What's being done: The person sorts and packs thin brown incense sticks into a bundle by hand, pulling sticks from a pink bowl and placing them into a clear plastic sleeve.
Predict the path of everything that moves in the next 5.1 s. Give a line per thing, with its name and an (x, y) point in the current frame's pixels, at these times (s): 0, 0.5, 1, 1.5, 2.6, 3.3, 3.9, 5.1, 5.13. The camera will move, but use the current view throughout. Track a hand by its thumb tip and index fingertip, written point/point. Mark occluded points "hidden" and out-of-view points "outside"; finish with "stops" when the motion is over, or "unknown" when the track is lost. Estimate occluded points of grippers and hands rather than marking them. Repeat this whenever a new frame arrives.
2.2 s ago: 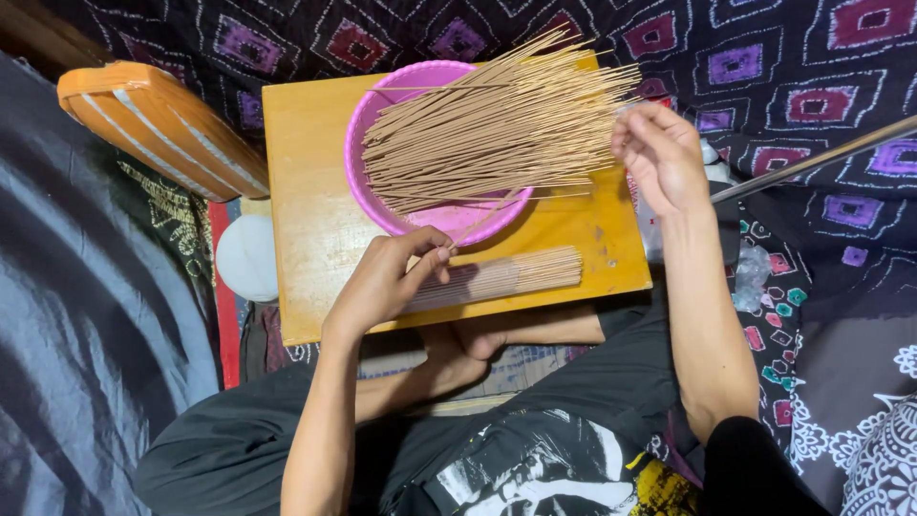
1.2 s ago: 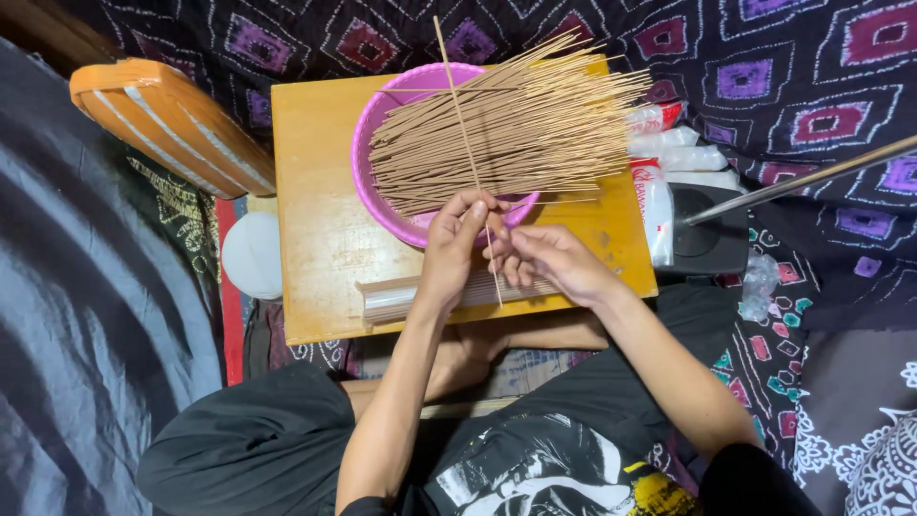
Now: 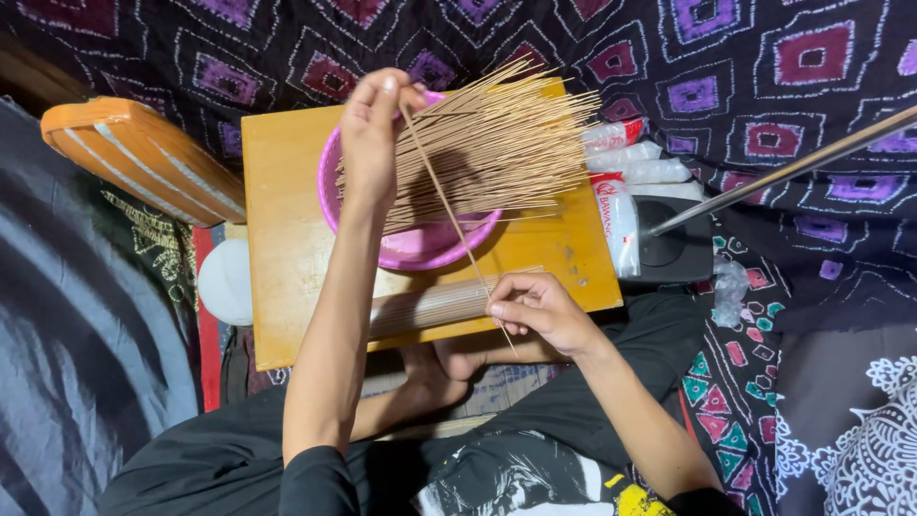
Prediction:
thin brown incense stick: (454, 224) (487, 186) (455, 222) (482, 186) (459, 179) (465, 227) (464, 220) (469, 230) (470, 230)
left hand: (392, 80)/(409, 81) (509, 251)/(505, 241) (430, 162)/(419, 162) (494, 245)/(489, 229) (508, 247)/(505, 227) (431, 198)/(431, 189) (526, 253)/(521, 241) (494, 234)/(491, 224) (484, 230)/(481, 222)
right hand: (489, 310)/(491, 312) (493, 269)/(493, 260) (493, 310)/(492, 305) (503, 274)/(507, 269) (511, 268)/(514, 256) (532, 277)/(525, 272) (520, 263)/(519, 253) (537, 252)/(531, 246) (541, 252)/(536, 246)

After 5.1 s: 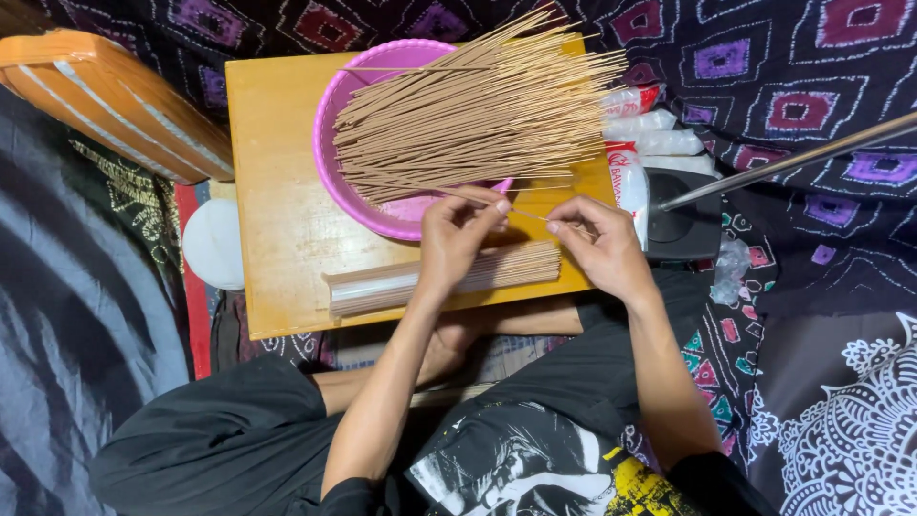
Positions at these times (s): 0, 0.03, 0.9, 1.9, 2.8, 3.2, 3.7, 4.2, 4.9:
thin brown incense stick: (480, 201) (480, 201) (468, 214) (451, 233) (564, 221) (653, 253) (653, 256) (631, 257) (567, 260)
left hand: (507, 206)/(503, 196) (496, 202)/(493, 193) (524, 228)/(516, 213) (534, 246)/(522, 224) (441, 266)/(430, 264) (461, 290)/(456, 258) stops
right hand: (550, 228)/(545, 221) (555, 228)/(550, 221) (531, 237)/(524, 232) (532, 241)/(523, 235) (675, 246)/(669, 243) (727, 261)/(718, 261) (727, 263)/(717, 263) (716, 264)/(706, 263) (636, 257)/(631, 254)

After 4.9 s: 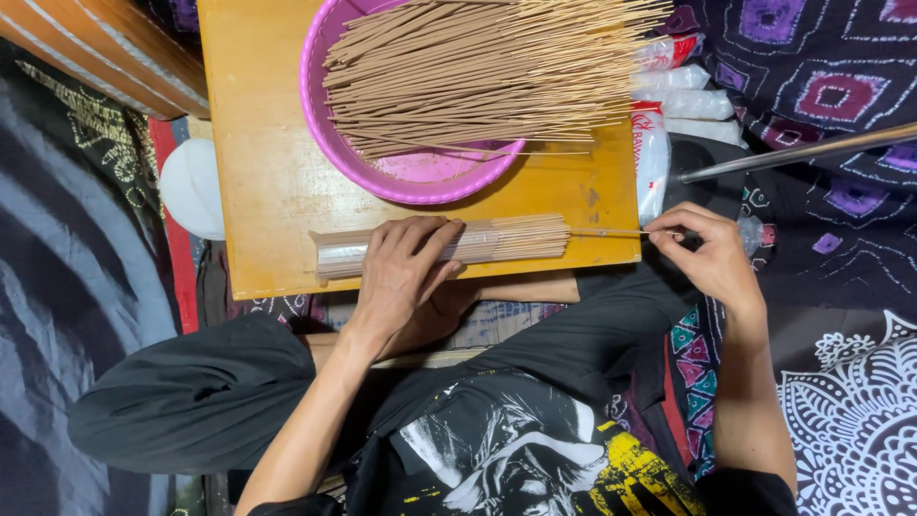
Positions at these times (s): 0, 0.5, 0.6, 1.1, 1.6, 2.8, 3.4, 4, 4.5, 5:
thin brown incense stick: (576, 232) (489, 234) (486, 235) (530, 230) (482, 233) hidden hidden hidden hidden hidden
left hand: (459, 259)/(456, 223) (456, 260)/(459, 233) (456, 259)/(459, 230) (454, 258)/(455, 237) (453, 256)/(454, 237) (454, 257)/(456, 238) (452, 257)/(456, 237) (450, 257)/(453, 235) (447, 255)/(453, 231) (433, 265)/(436, 222)
right hand: (651, 234)/(647, 231) (593, 227)/(585, 223) (593, 226)/(585, 222) (633, 227)/(627, 223) (586, 226)/(580, 221) (568, 224)/(552, 217) (578, 224)/(566, 213) (566, 220)/(557, 206) (558, 207)/(547, 194) (562, 213)/(566, 194)

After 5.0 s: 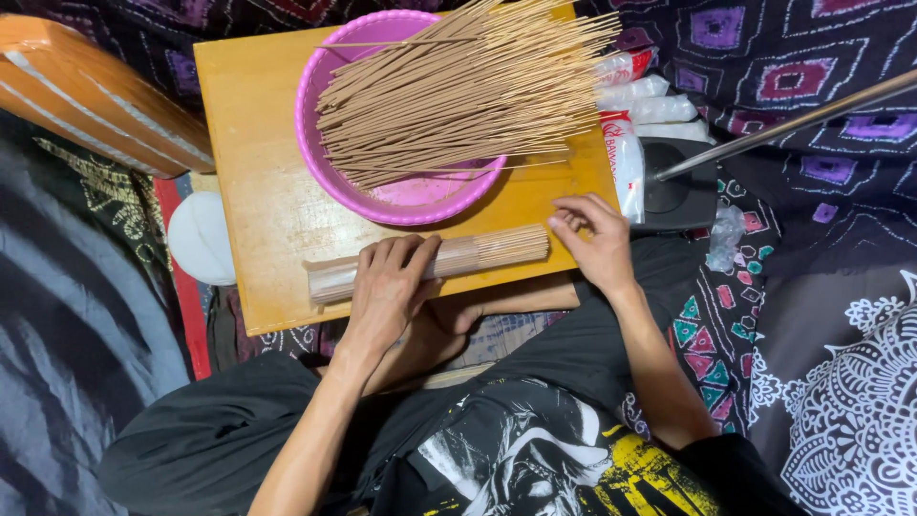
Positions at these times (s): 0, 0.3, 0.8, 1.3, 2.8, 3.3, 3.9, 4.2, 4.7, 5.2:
incense bundle in clear plastic sleeve: (428, 262) (495, 227) (494, 226) (531, 230) (453, 259) stops
left hand: (437, 283)/(436, 242) (485, 274)/(461, 215) (507, 259)/(464, 194) (505, 280)/(494, 215) (446, 280)/(444, 245) (447, 281)/(438, 241) (454, 285)/(444, 235) (447, 283)/(441, 239) (447, 283)/(444, 242) (440, 285)/(437, 245)
right hand: (552, 220)/(553, 202) (604, 253)/(579, 175) (471, 245)/(493, 149) (592, 153)/(612, 105) (566, 203)/(543, 182) (477, 276)/(477, 239) (445, 286)/(449, 233) (488, 270)/(491, 226) (547, 231)/(533, 198) (466, 278)/(458, 245)

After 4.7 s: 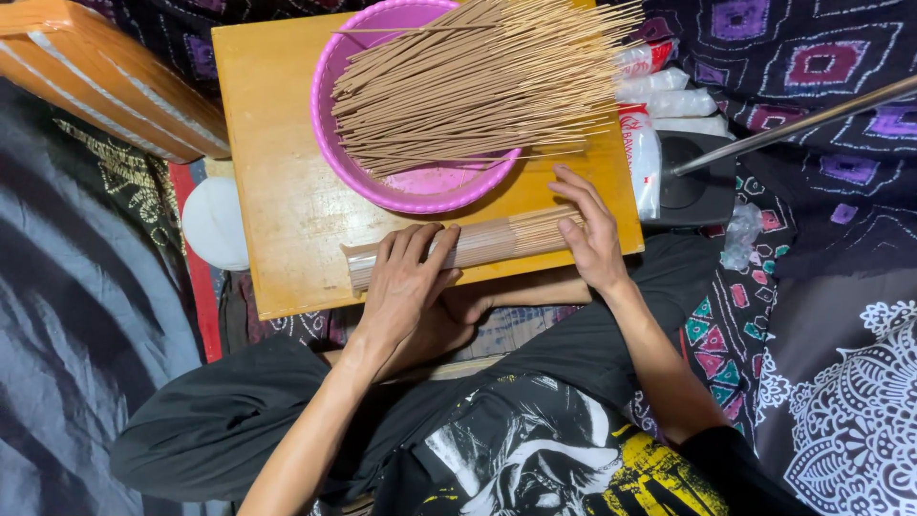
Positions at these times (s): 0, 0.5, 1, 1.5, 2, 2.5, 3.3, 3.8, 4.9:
thin brown incense stick: hidden hidden hidden (433, 165) (402, 152) (424, 150) (421, 140) (451, 149) (417, 152)
left hand: (458, 271)/(456, 229) (450, 273)/(448, 232) (455, 273)/(452, 235) (472, 207)/(467, 185) (474, 158)/(468, 147) (422, 148)/(417, 144) (472, 140)/(469, 132) (337, 109)/(345, 126) (496, 161)/(482, 136)
right hand: (560, 219)/(547, 185) (476, 266)/(469, 232) (515, 161)/(510, 156) (505, 161)/(500, 161) (492, 173)/(483, 171) (510, 170)/(499, 165) (511, 157)/(502, 150) (545, 141)/(536, 132) (500, 158)/(490, 148)

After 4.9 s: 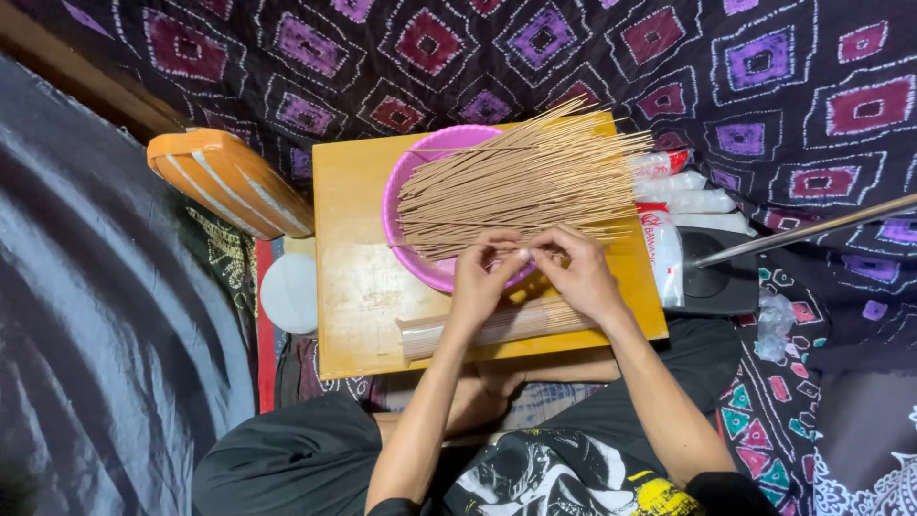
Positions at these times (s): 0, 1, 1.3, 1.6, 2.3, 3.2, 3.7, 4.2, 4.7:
thin brown incense stick: (466, 245) (462, 245) (487, 248) (490, 245) (507, 245) (512, 234) (509, 255) (482, 262) (499, 261)
left hand: (530, 255)/(519, 235) (522, 248)/(516, 241) (441, 234)/(435, 231) (417, 232)/(418, 240) (373, 225)/(379, 228) (444, 247)/(441, 229) (467, 249)/(463, 243) (536, 283)/(527, 255) (432, 224)/(429, 221)
right hand: (533, 252)/(526, 245) (538, 260)/(534, 253) (573, 255)/(568, 249) (570, 254)/(564, 247) (601, 252)/(593, 244) (585, 260)/(577, 255) (586, 268)/(582, 262) (545, 279)/(536, 274) (571, 302)/(566, 296)

